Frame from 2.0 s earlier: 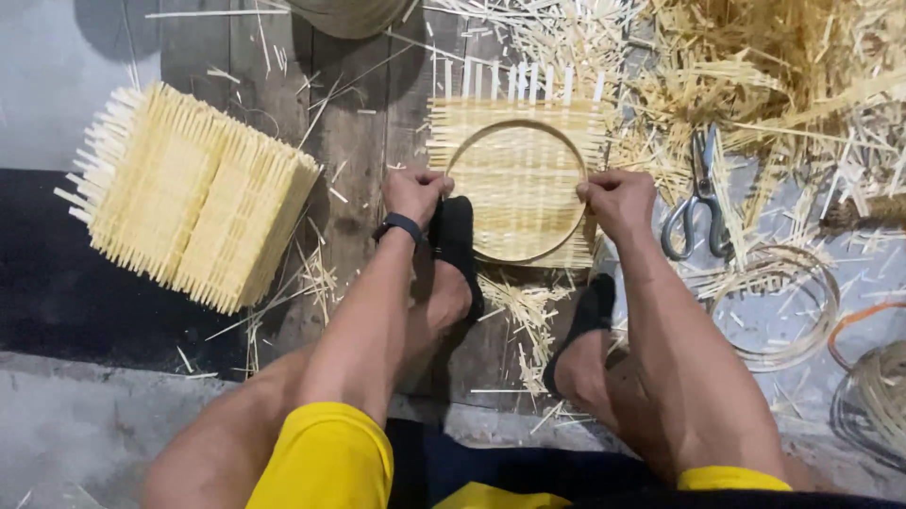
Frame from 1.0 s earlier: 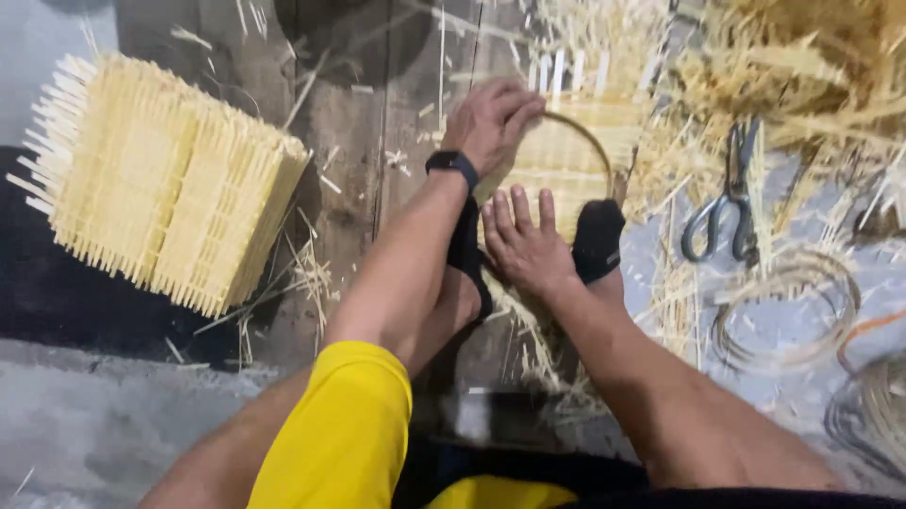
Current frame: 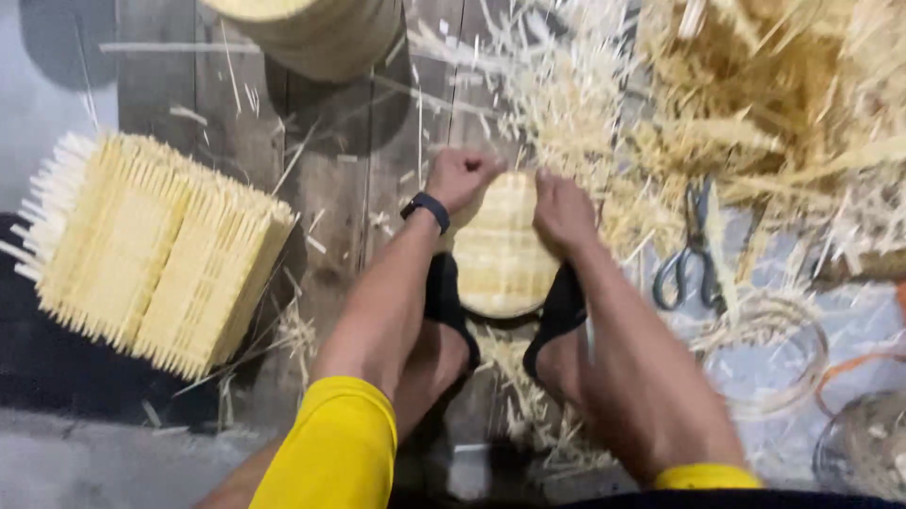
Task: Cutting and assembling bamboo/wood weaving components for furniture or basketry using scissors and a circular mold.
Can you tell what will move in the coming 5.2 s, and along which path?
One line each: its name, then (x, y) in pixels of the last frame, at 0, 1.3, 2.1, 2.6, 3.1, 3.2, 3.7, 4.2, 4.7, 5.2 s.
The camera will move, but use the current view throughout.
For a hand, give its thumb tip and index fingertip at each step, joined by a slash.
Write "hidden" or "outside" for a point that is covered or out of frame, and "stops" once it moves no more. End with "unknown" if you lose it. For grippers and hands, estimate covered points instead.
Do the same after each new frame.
round wooden mold with block handle: hidden (523, 229) (526, 223) (524, 246) (541, 264) (541, 255) (538, 260) (539, 259) (541, 266) (534, 266)
large metal scissors: (695, 247) (687, 221) (665, 272) (613, 271) (595, 244) (601, 239) (605, 248) (607, 241) (597, 247) (600, 251)
woven bamboo mat: (503, 247) (525, 233) (527, 223) (528, 246) (541, 267) (541, 259) (536, 260) (537, 259) (539, 266) (532, 266)
thin bamboo hoop: (503, 245) (522, 234) (526, 224) (524, 246) (539, 261) (541, 255) (538, 260) stops
left hand: (499, 163)/(495, 171) (561, 248)/(476, 214) (546, 256)/(501, 190) (553, 278)/(532, 209) (551, 292)/(553, 217) (548, 294)/(554, 220) (558, 292)/(547, 216) (532, 298)/(536, 223) (518, 307)/(557, 233) (563, 301)/(562, 237)
right hand: (544, 179)/(545, 197) (667, 275)/(719, 253) (628, 287)/(627, 288) (616, 292)/(650, 282) (622, 268)/(649, 252) (630, 265)/(645, 255) (631, 270)/(647, 260) (629, 256)/(650, 250) (615, 273)/(648, 253) (616, 273)/(649, 260)

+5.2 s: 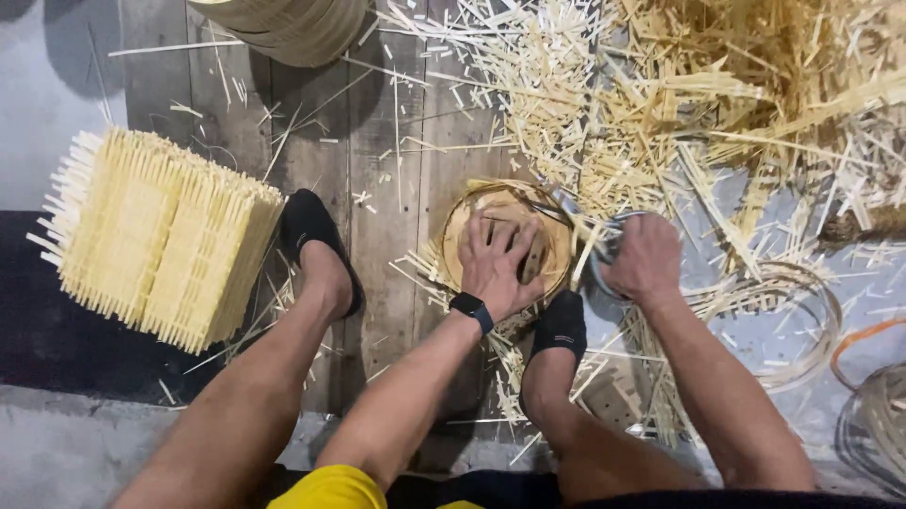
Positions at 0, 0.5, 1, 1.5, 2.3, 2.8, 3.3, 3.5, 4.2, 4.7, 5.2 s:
round wooden mold with block handle: (507, 246) (501, 244) (505, 240) (497, 251) (506, 247) (503, 242) (504, 247) (498, 246) (510, 254) (514, 267) (514, 266)
large metal scissors: (592, 229) (566, 223) (570, 214) (574, 234) (576, 230) (583, 228) (573, 227) (573, 232) (665, 226) (630, 221) (630, 221)
woven bamboo mat: (504, 246) (496, 241) (502, 239) (497, 245) (506, 244) (500, 242) (504, 247) (498, 246) (510, 254) (514, 267) (514, 266)
thin bamboo hoop: (507, 245) (498, 240) (501, 237) (497, 249) (506, 246) (499, 242) (504, 247) (498, 246) (507, 254) (514, 267) (513, 264)
left hand: (539, 279)/(532, 215) (509, 291)/(535, 237) (504, 275)/(497, 202) (499, 284)/(497, 207) (523, 290)/(510, 204) (545, 267)/(502, 198) (541, 274)/(521, 212) (530, 284)/(525, 221) (497, 205)/(490, 169) (538, 209)/(531, 206) (459, 245)/(452, 237)
right hand: (601, 250)/(636, 235) (595, 249)/(624, 226) (592, 249)/(622, 220) (590, 257)/(616, 243) (598, 250)/(634, 243) (619, 240)/(633, 234) (598, 247)/(633, 232) (618, 243)/(634, 232) (647, 255)/(720, 243) (569, 259)/(575, 255) (568, 272)/(572, 271)

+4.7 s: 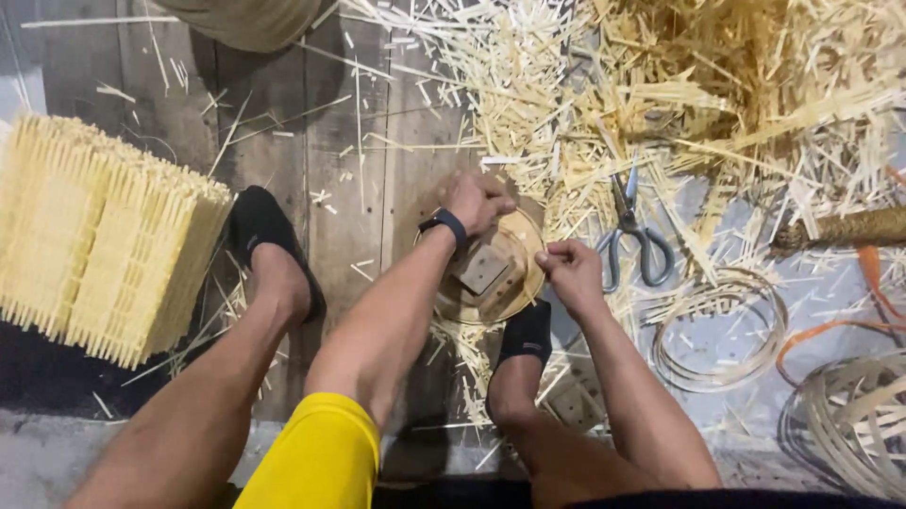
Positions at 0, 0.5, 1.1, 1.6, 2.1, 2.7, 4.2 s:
round wooden mold with block handle: (486, 264) (486, 262) (483, 228) (460, 280) (462, 271) (610, 252) (611, 254)
woven bamboo mat: (486, 264) (486, 262) (483, 231) (475, 259) (478, 254) (426, 215) outside
thin bamboo hoop: (486, 264) (485, 261) (483, 231) (475, 259) (478, 254) (426, 215) outside
left hand: (511, 205)/(504, 202) (430, 240)/(423, 231) (446, 266)/(454, 260) (441, 261)/(439, 247) (414, 220)/(422, 245) (489, 252)/(462, 212) outside
right hand: (540, 256)/(546, 252) (538, 269)/(543, 268) (526, 272)/(520, 273) (462, 325)/(486, 218) (464, 307)/(472, 228) (586, 256)/(655, 222) (591, 260)/(665, 219)

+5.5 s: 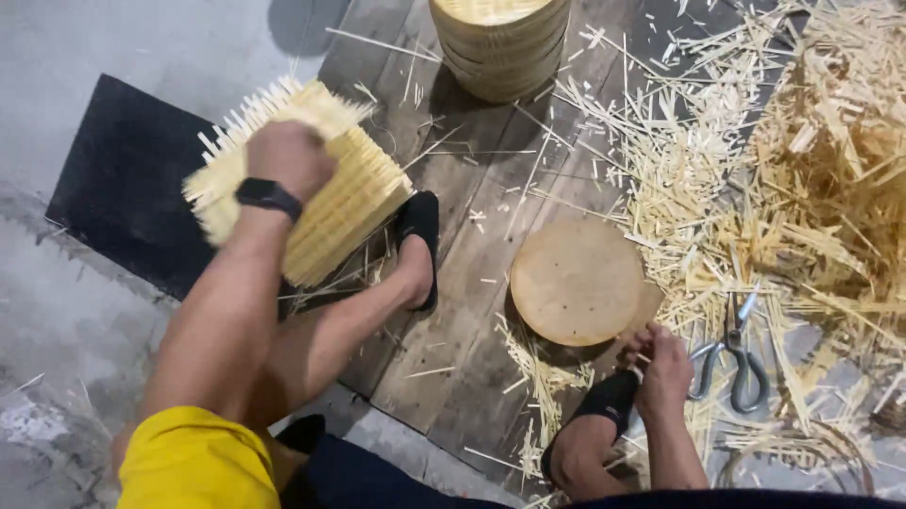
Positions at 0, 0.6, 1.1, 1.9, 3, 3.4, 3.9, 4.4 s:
woven bamboo mat: (276, 167) (587, 277) (563, 271) (612, 274) stops
thin bamboo hoop: hidden hidden hidden outside (683, 291) (666, 291) (622, 267) (605, 260)
left hand: (324, 156)/(322, 155) (535, 263)/(517, 240) (520, 258)/(511, 240) (706, 297)/(721, 271) (572, 216)/(577, 246) (579, 207)/(576, 235) (553, 224)/(553, 222) (541, 232)/(537, 222)
right hand: (665, 333)/(645, 331) (633, 299)/(644, 302) (729, 354)/(752, 359) outside (848, 331)/(782, 321) (816, 321)/(758, 320) (699, 293)/(707, 285) (674, 279)/(685, 273)

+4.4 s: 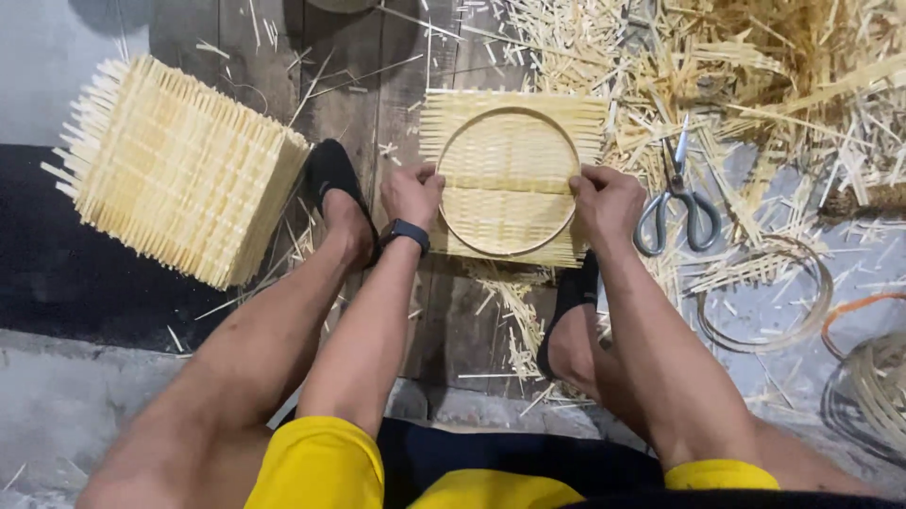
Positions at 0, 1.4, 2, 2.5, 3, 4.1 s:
large metal scissors: (675, 192) (675, 192) (675, 192) (675, 192) (667, 214) (641, 245)
woven bamboo mat: (511, 178) (514, 180) (511, 185) (505, 210) (511, 194) (518, 199)
thin bamboo hoop: (508, 181) (515, 195) (511, 184) (505, 211) (509, 194) (518, 196)
left hand: (439, 174)/(431, 165) (479, 140)/(472, 117) (508, 127)/(508, 124) (507, 150)/(489, 125) (480, 236)/(497, 234) (538, 220)/(508, 147)
right hand: (576, 177)/(585, 167) (512, 218)/(538, 171) (523, 140)/(525, 112) (591, 112)/(586, 111) (659, 254)/(680, 235) (627, 268)/(653, 257)

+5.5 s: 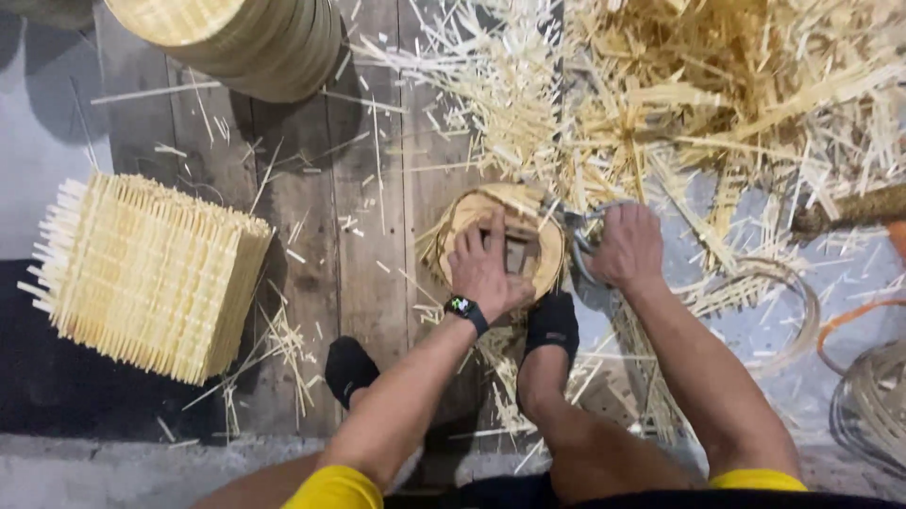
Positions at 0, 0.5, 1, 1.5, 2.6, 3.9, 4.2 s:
round wooden mold with block handle: (503, 246) (497, 246) (493, 248) (491, 254) (492, 252) (490, 254) (489, 264)
large metal scissors: (576, 223) (579, 223) (580, 217) (580, 220) (579, 217) (659, 222) (657, 324)
woven bamboo mat: (497, 246) (497, 246) (493, 248) (491, 254) (494, 252) (490, 254) (489, 264)
thin bamboo hoop: (501, 246) (497, 246) (493, 248) (491, 254) (494, 252) (490, 254) (489, 264)
left hand: (526, 281)/(487, 205) (505, 299)/(516, 216) (526, 287)/(516, 224) (504, 303)/(523, 247) (501, 298)/(505, 219) (494, 269)/(462, 221) (480, 225)/(458, 202)
right hand: (575, 237)/(611, 220) (594, 232)/(614, 221) (610, 231)/(625, 221) (615, 229)/(621, 219) (605, 226)/(615, 224) (647, 241)/(676, 251) (659, 335)/(669, 329)

